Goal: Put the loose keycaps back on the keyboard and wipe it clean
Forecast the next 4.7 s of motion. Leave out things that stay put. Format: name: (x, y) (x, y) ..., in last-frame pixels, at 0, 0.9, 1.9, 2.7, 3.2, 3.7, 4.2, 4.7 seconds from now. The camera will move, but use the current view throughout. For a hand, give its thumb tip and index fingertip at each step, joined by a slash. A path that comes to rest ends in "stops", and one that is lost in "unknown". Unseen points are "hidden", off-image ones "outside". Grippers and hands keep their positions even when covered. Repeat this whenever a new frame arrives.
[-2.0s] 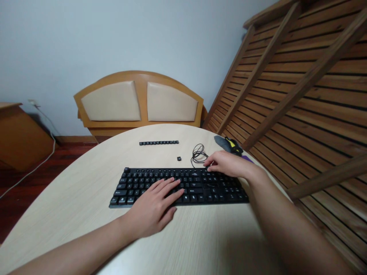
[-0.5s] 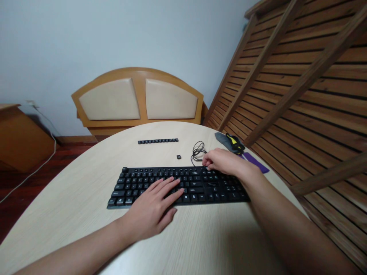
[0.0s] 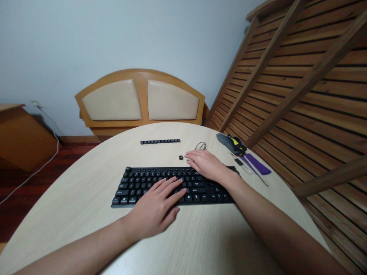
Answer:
small black keycap: (181, 157) (185, 159) (202, 166) (203, 168) (202, 168) hidden hidden hidden
small black keycap: (179, 141) (179, 141) (179, 141) (179, 141) (179, 141) (179, 141) (179, 141) (184, 154)
right hand: (191, 161)/(186, 159) (185, 163)/(182, 166) (205, 169)/(200, 167) (206, 169)/(200, 167) (206, 169)/(200, 169) (196, 161)/(194, 163) (180, 147)/(179, 139) (186, 153)/(185, 152)

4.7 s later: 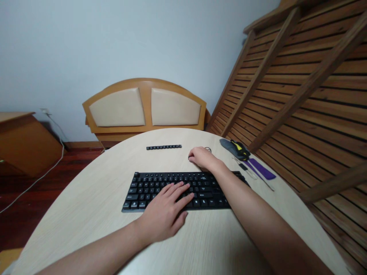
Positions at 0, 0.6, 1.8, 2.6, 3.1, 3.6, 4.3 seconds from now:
small black keycap: (190, 159) (202, 169) (203, 173) (203, 173) (203, 173) (203, 174) hidden
right hand: (191, 158)/(190, 158) (205, 171)/(202, 172) (206, 175)/(204, 175) (205, 173)/(206, 175) (205, 173)/(206, 175) (205, 174)/(205, 175) (191, 159)/(192, 158)

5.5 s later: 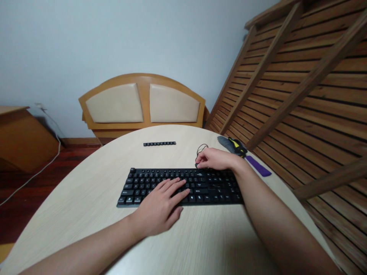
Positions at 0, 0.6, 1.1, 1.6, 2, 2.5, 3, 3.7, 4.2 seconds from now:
small black keycap: (174, 143) (174, 143) (174, 143) (174, 143) (174, 143) (174, 143) (174, 143) (180, 150) (191, 166)
left hand: (179, 207)/(191, 192) (179, 207)/(191, 192) (179, 207)/(191, 192) (179, 207)/(190, 191) (179, 207)/(191, 192) (183, 195)/(188, 183) (170, 150)/(173, 147) (178, 151)/(178, 151) (188, 167)/(189, 164)

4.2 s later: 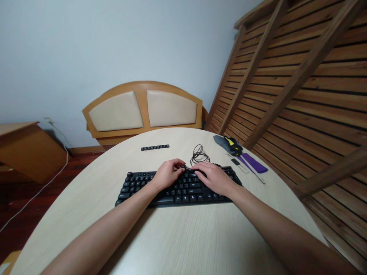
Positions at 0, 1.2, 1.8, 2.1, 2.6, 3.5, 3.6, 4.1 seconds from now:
small black keycap: (168, 146) (168, 146) (168, 146) (168, 146) (168, 146) (169, 153) (170, 153) (170, 157)
left hand: (183, 168)/(185, 165) (184, 171)/(189, 172) (185, 174)/(191, 173) (186, 175)/(191, 176) (184, 172)/(189, 171) (167, 148)/(171, 145) (167, 148)/(172, 146) (168, 158)/(172, 158)

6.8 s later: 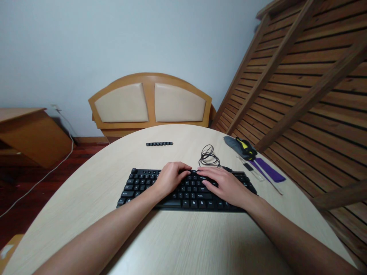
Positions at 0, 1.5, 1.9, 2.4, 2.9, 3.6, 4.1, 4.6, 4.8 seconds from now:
small black keycap: (171, 143) (171, 143) (171, 143) (172, 145) (173, 148) (180, 168) (182, 171) stops
left hand: (189, 172)/(193, 170) (189, 176)/(191, 177) (184, 170)/(187, 168) (169, 150)/(174, 143) (170, 151)/(175, 148) (179, 168)/(181, 167) (180, 170)/(183, 170) (182, 171)/(184, 172) (182, 172)/(185, 172)

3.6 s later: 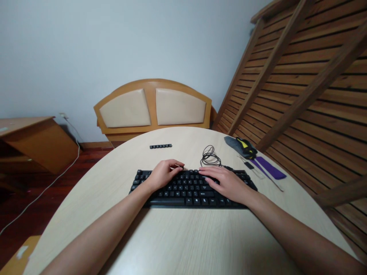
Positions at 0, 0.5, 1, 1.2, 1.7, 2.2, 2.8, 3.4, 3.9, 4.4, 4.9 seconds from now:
small black keycap: (170, 145) (170, 145) (170, 145) (170, 145) (170, 145) (170, 145) (170, 145) (170, 145) (171, 145) (181, 159) (188, 171)
left hand: (182, 168)/(184, 168) (183, 171)/(186, 171) (185, 172)/(187, 172) (185, 172)/(188, 172) (185, 172)/(187, 174) (185, 176)/(187, 178) (189, 198)/(190, 177) (187, 206)/(187, 183) stops
right hand: (207, 178)/(197, 173) (207, 178)/(197, 173) (207, 178)/(198, 174) (207, 178)/(198, 173) (212, 176)/(199, 174) (211, 176)/(199, 173) (221, 177)/(207, 174) (190, 156)/(186, 153) (172, 148)/(172, 145) (183, 160)/(183, 162) (190, 173)/(189, 174)

